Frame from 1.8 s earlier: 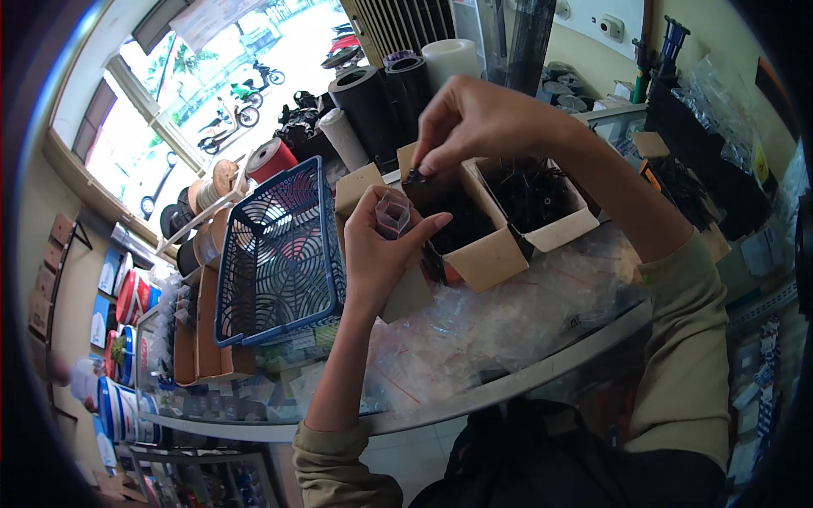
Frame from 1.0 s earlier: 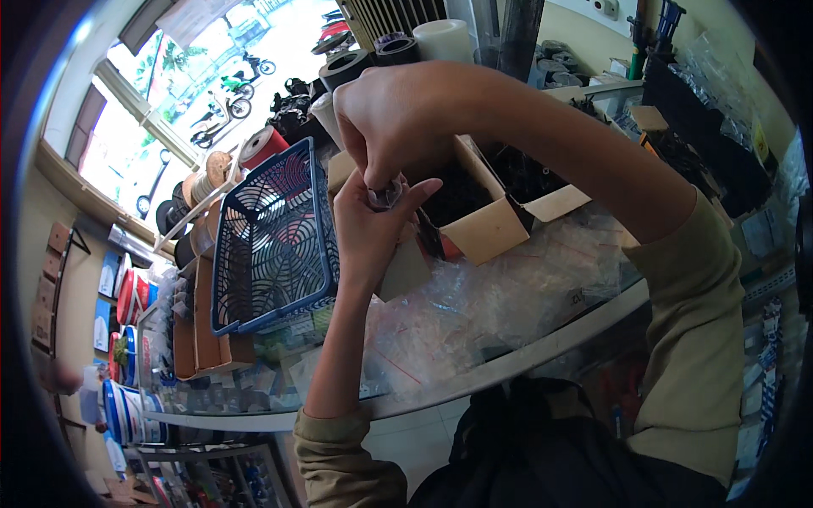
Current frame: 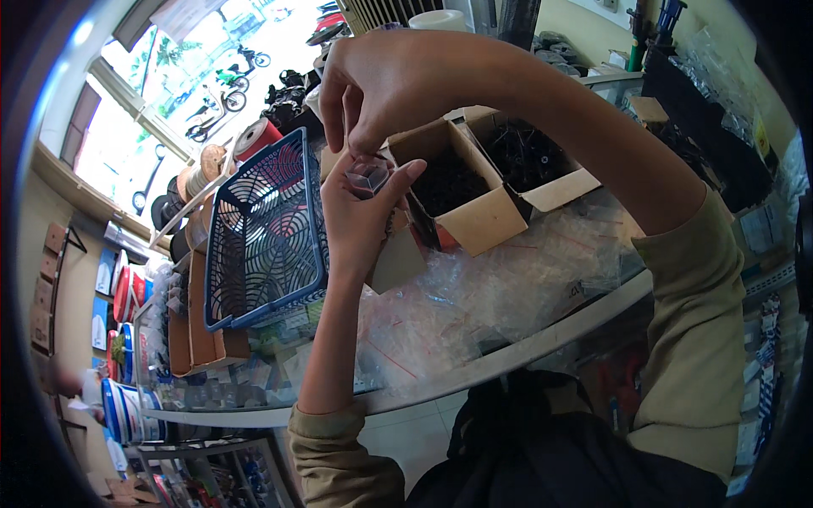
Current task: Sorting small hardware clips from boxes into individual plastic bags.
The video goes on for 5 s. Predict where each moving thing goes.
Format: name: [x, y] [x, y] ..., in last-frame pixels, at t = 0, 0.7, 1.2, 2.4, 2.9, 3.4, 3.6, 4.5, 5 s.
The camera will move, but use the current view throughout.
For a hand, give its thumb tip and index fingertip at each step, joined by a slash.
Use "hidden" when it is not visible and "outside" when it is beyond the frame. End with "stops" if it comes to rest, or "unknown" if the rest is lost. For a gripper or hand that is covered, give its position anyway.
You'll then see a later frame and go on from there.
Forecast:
small clear zip bag: [367, 178] [358, 179] [386, 167] [430, 155] [407, 154] [400, 160] [403, 164] [392, 173] [385, 174]
left hand: [419, 168]/[393, 165] [396, 169]/[370, 151] [405, 166]/[376, 141] [413, 163]/[400, 134] [399, 162]/[394, 141] [399, 163]/[390, 147] [400, 165]/[391, 149] [369, 157]/[374, 152] [367, 158]/[368, 151]
right hand: [368, 154]/[348, 140] [357, 167]/[346, 152] [396, 145]/[386, 131] [434, 123]/[426, 122] [416, 131]/[400, 129] [409, 133]/[387, 123] [408, 145]/[384, 126] [384, 146]/[375, 113] [389, 155]/[380, 119]

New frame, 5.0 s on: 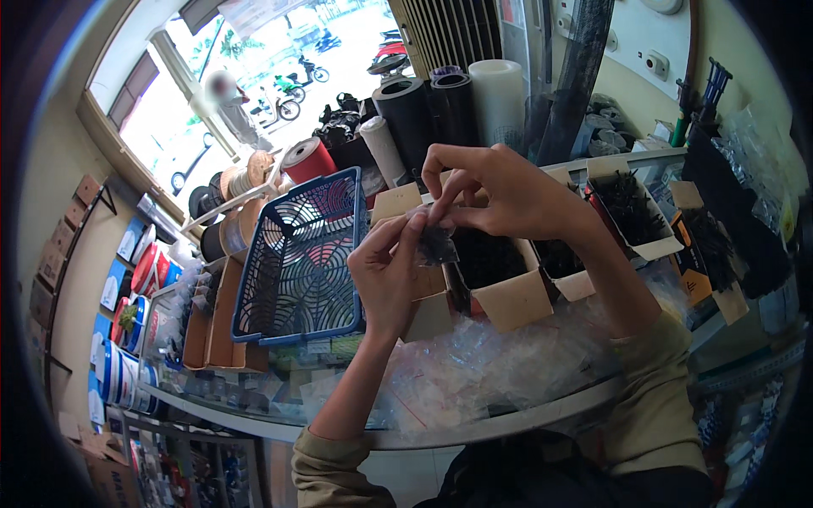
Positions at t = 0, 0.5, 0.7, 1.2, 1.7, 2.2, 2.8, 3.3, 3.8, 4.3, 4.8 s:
small clear zip bag: [436, 241] [450, 249] [453, 251] [456, 251] [468, 249] [471, 251] [473, 238] [472, 253] [463, 239] [461, 235] [454, 242]
left hand: [420, 222]/[422, 213] [430, 225]/[432, 219] [433, 227]/[433, 221] [430, 229]/[429, 223] [446, 231]/[444, 221] [442, 236]/[439, 229] [447, 238]/[440, 230] [443, 240]/[443, 231] [438, 233]/[433, 224] [438, 231]/[430, 224] [434, 236]/[433, 225]
right hand: [443, 226]/[440, 190] [447, 233]/[440, 199] [448, 229]/[452, 194] [451, 227]/[452, 193] [462, 221]/[461, 196] [469, 230]/[464, 212] [472, 221]/[475, 215] [471, 232]/[463, 226] [465, 217]/[459, 211] [470, 212]/[464, 208] [464, 223]/[463, 219]

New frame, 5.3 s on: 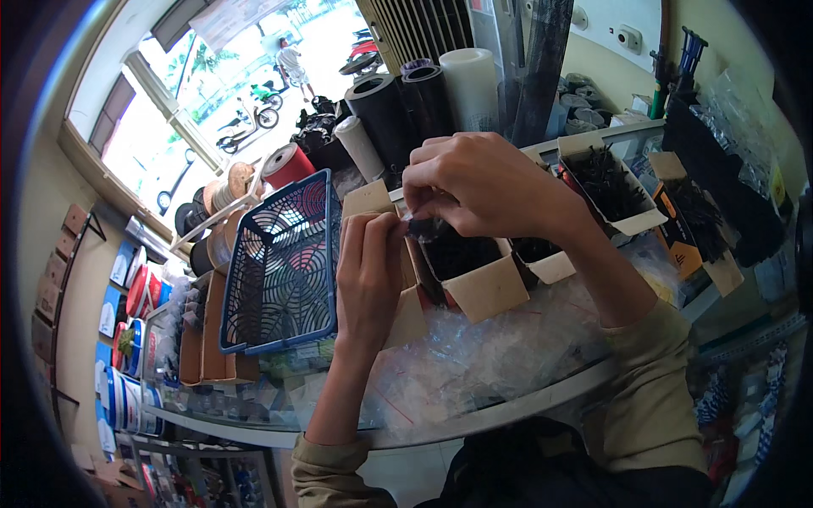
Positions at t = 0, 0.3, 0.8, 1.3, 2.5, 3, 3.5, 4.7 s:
small clear zip bag: [424, 229] [424, 238] [433, 239] [432, 232] [181, 325] [200, 330] hidden hidden
left hand: [396, 229]/[391, 222] [398, 234]/[396, 224] [403, 237]/[397, 228] [409, 233]/[396, 220] [166, 319]/[169, 312] [189, 325]/[190, 322] [178, 315]/[179, 313] [272, 402]/[269, 400]
right hand: [427, 209]/[425, 202] [423, 220]/[426, 213] [427, 219]/[426, 212] [428, 206]/[424, 194] [178, 315]/[176, 306] [197, 320]/[195, 311] [220, 319]/[215, 306] [368, 410]/[355, 392]

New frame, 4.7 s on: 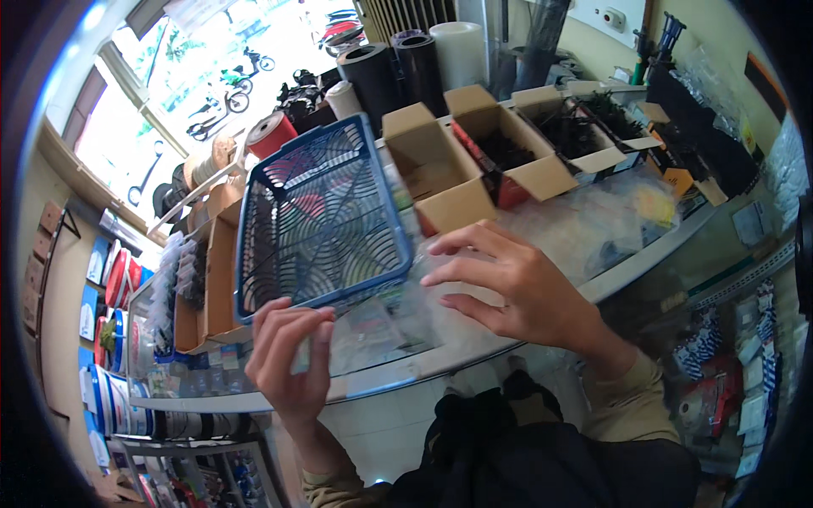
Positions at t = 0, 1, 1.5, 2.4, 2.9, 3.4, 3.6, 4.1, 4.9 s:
small clear zip bag: hidden [623, 222] [646, 192] [589, 207] [582, 226] [592, 253] [592, 248] [606, 246] [583, 253]
left hand: [328, 317]/[326, 314] [615, 246]/[618, 227] [613, 224]/[612, 210] [602, 237]/[592, 222] [585, 253]/[563, 249] [593, 262]/[590, 255] [590, 259]/[580, 253] [596, 255]/[600, 233] [576, 262]/[577, 227]
right hand: [452, 304]/[441, 279] [627, 235]/[630, 216] [650, 207]/[650, 195] [607, 239]/[605, 219] [600, 259]/[600, 233] [604, 255]/[611, 235] [603, 260]/[615, 244] [604, 250]/[611, 224] [590, 241]/[590, 218]

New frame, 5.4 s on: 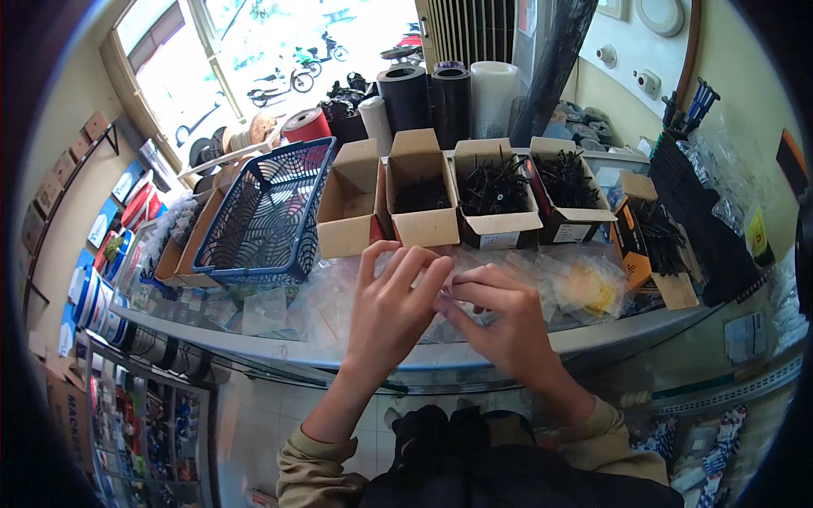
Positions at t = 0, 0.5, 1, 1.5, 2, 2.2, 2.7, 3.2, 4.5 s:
small clear zip bag: [447, 287] [453, 269] [459, 255] [448, 304] [344, 200] [357, 144] [393, 171] [396, 175] [379, 179]
left hand: [437, 296]/[445, 262] [436, 292]/[443, 246] [433, 283]/[436, 227] [437, 287]/[435, 283] [384, 201]/[357, 194] [388, 157]/[358, 153] [401, 174]/[383, 170] [401, 179]/[387, 172] [408, 181]/[383, 178]
right hand: [443, 309]/[445, 291] [449, 290]/[450, 277] [467, 276]/[459, 255] [453, 344]/[428, 310] [451, 194]/[425, 175] [429, 186]/[424, 174] [442, 228]/[422, 200] [445, 231]/[433, 204] [425, 188]/[421, 181]

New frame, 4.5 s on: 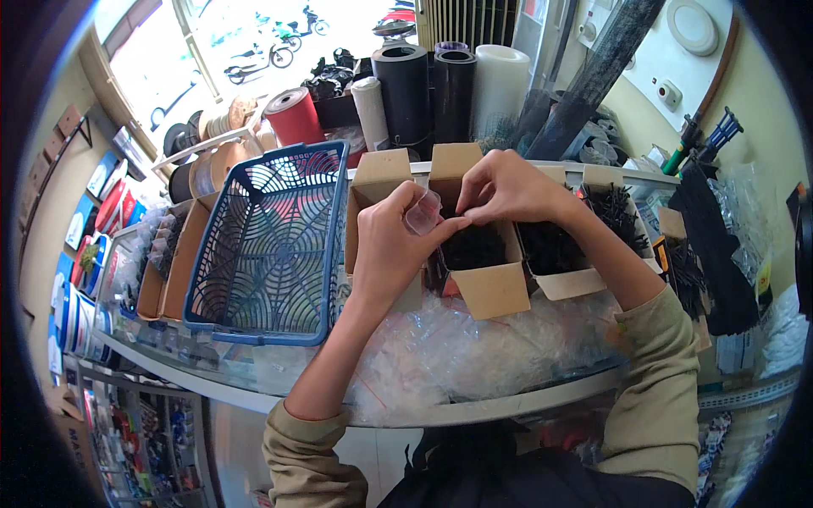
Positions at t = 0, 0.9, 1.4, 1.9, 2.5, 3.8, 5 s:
small clear zip bag: [423, 213] [416, 219] [415, 218] [411, 213] [400, 207] [424, 213] [429, 216]
pinch of small black fasteners: [462, 216] [437, 194] [432, 210] [412, 189] hidden hidden hidden
left hand: [463, 221]/[428, 211] [459, 232]/[429, 209] [458, 233]/[433, 209] [466, 221]/[426, 204] [442, 202]/[419, 203] [458, 223]/[442, 214] [465, 233]/[441, 221]
right hand: [472, 221]/[464, 209] [447, 192]/[446, 180] [446, 209]/[440, 197] [416, 203]/[420, 184] [426, 204]/[422, 193] [510, 262]/[482, 233] [487, 201]/[482, 193]

